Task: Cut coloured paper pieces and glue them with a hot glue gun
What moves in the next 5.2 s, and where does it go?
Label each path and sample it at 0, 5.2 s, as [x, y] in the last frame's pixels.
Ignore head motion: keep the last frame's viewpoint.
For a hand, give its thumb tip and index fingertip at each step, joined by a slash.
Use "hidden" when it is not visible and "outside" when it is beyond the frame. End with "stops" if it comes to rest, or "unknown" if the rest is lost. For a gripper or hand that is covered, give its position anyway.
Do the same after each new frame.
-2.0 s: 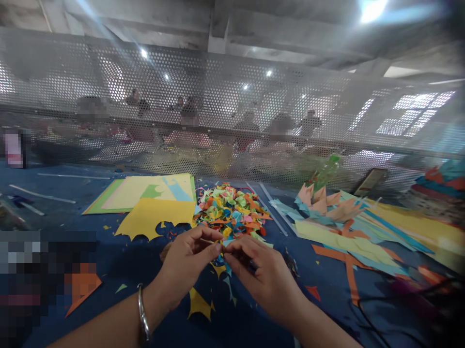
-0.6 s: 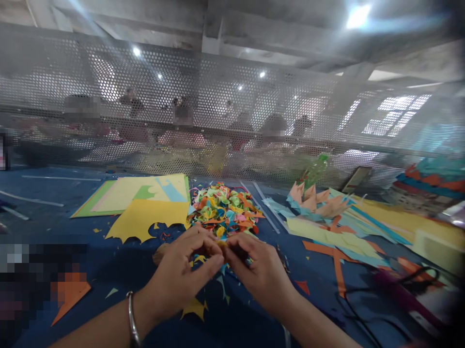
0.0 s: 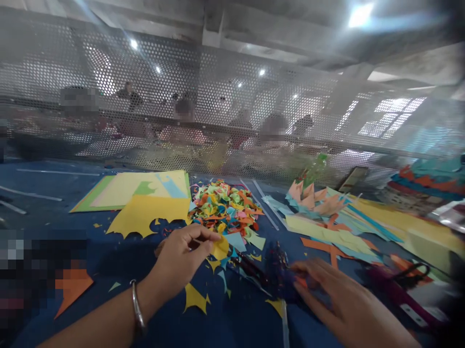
small yellow and blue paper piece: [219, 248] [226, 272]
left hand: [213, 242]/[218, 242] [219, 272]/[223, 273]

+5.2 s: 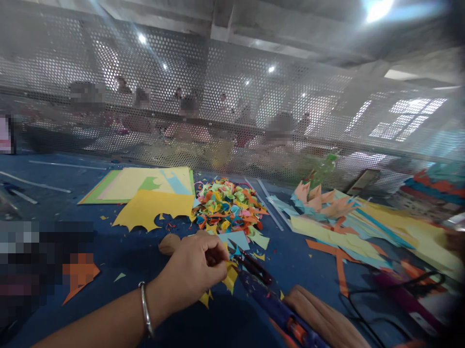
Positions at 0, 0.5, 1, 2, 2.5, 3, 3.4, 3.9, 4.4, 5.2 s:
small yellow and blue paper piece: [230, 269] [230, 270] [229, 261] [234, 247] [236, 249] [239, 253] [243, 262] [245, 260] [245, 258] [240, 258]
left hand: [223, 269]/[227, 269] [222, 269]/[228, 270] [225, 256]/[227, 256] [230, 245]/[226, 253] [238, 255]/[228, 250] [240, 262]/[229, 251] [241, 267]/[231, 256] [242, 267]/[232, 258] [237, 255]/[230, 255] [234, 262]/[231, 254]

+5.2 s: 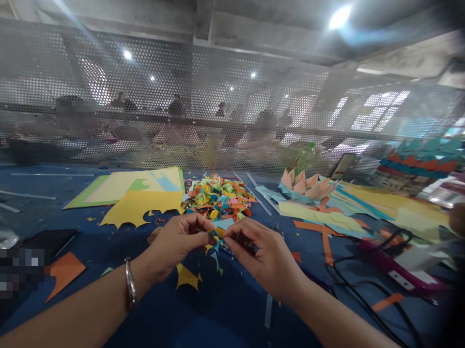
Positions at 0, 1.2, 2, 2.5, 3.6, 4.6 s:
dark thread snips: hidden [243, 249] hidden hidden [240, 240] [231, 228]
small yellow and blue paper piece: [219, 232] [213, 258] stops
jagged yellow paper scrap: [187, 276] [189, 277] [214, 255] [223, 242] [214, 229] [224, 236]
left hand: [217, 239]/[214, 233] [182, 275]/[186, 266] [212, 254]/[219, 232] [225, 245]/[217, 240] [212, 226]/[209, 228] [225, 234]/[219, 238]
right hand: [231, 240]/[229, 246] [239, 226]/[239, 231] [224, 251]/[222, 249] [229, 237]/[232, 247] [244, 245]/[244, 246] [233, 235]/[231, 229]

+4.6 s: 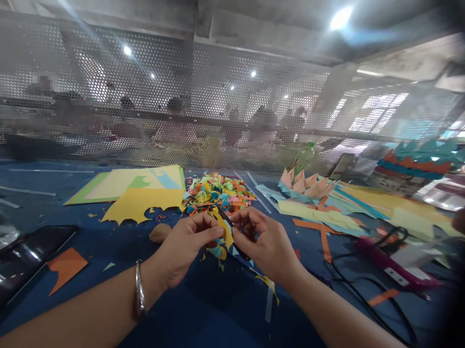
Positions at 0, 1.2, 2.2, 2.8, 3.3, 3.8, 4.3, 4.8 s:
dark thread snips: [232, 224] [243, 217] [246, 202] [230, 220] [225, 223] stops
jagged yellow paper scrap: [225, 232] [221, 228] [194, 203] [205, 211] [207, 213] [207, 213] [209, 215] [211, 218]
left hand: [227, 229]/[221, 234] [226, 226]/[223, 226] [200, 205]/[194, 209] [212, 216]/[206, 214] [215, 220]/[213, 213] [216, 220]/[207, 216] [214, 215]/[207, 219] [215, 217]/[209, 222]
right hand: [234, 231]/[232, 226] [247, 209]/[232, 218] [250, 205]/[243, 215] [234, 225]/[240, 238] [230, 229]/[238, 245] stops

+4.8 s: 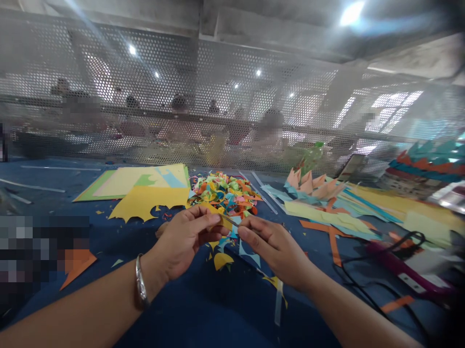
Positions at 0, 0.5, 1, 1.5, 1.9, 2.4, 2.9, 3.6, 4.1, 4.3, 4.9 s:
jagged yellow paper scrap: [219, 217] [222, 220] [224, 221] [224, 222] [227, 226] [229, 228] [230, 231] [229, 230] [229, 232] [229, 233] [231, 236]
left hand: [223, 217]/[217, 222] [225, 217]/[218, 220] [226, 219]/[220, 223] [229, 223]/[221, 226] [231, 222]/[223, 226] [229, 222]/[225, 228] [231, 223]/[226, 230] [225, 219]/[215, 228] [225, 219]/[218, 228] [225, 220]/[219, 229] [229, 223]/[220, 233]

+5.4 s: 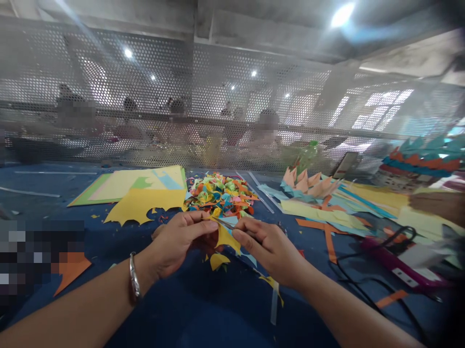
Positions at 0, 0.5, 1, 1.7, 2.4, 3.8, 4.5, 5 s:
dark thread snips: [228, 225] [229, 225] [229, 224] [236, 215] [235, 216] hidden hidden hidden
jagged yellow paper scrap: [226, 237] [226, 238] [224, 239] [188, 234] hidden hidden hidden hidden
left hand: [221, 223]/[216, 236] [220, 222]/[215, 236] [221, 222]/[213, 233] [196, 217]/[186, 226] [214, 247]/[216, 248] [226, 230]/[222, 222] [231, 246]/[232, 254] [237, 250]/[234, 251]
right hand: [235, 231]/[240, 246] [235, 231]/[243, 247] [235, 232]/[240, 246] [240, 224]/[248, 238] [237, 224]/[250, 234] [230, 250]/[220, 245] [228, 239]/[229, 243] [230, 238]/[233, 238]

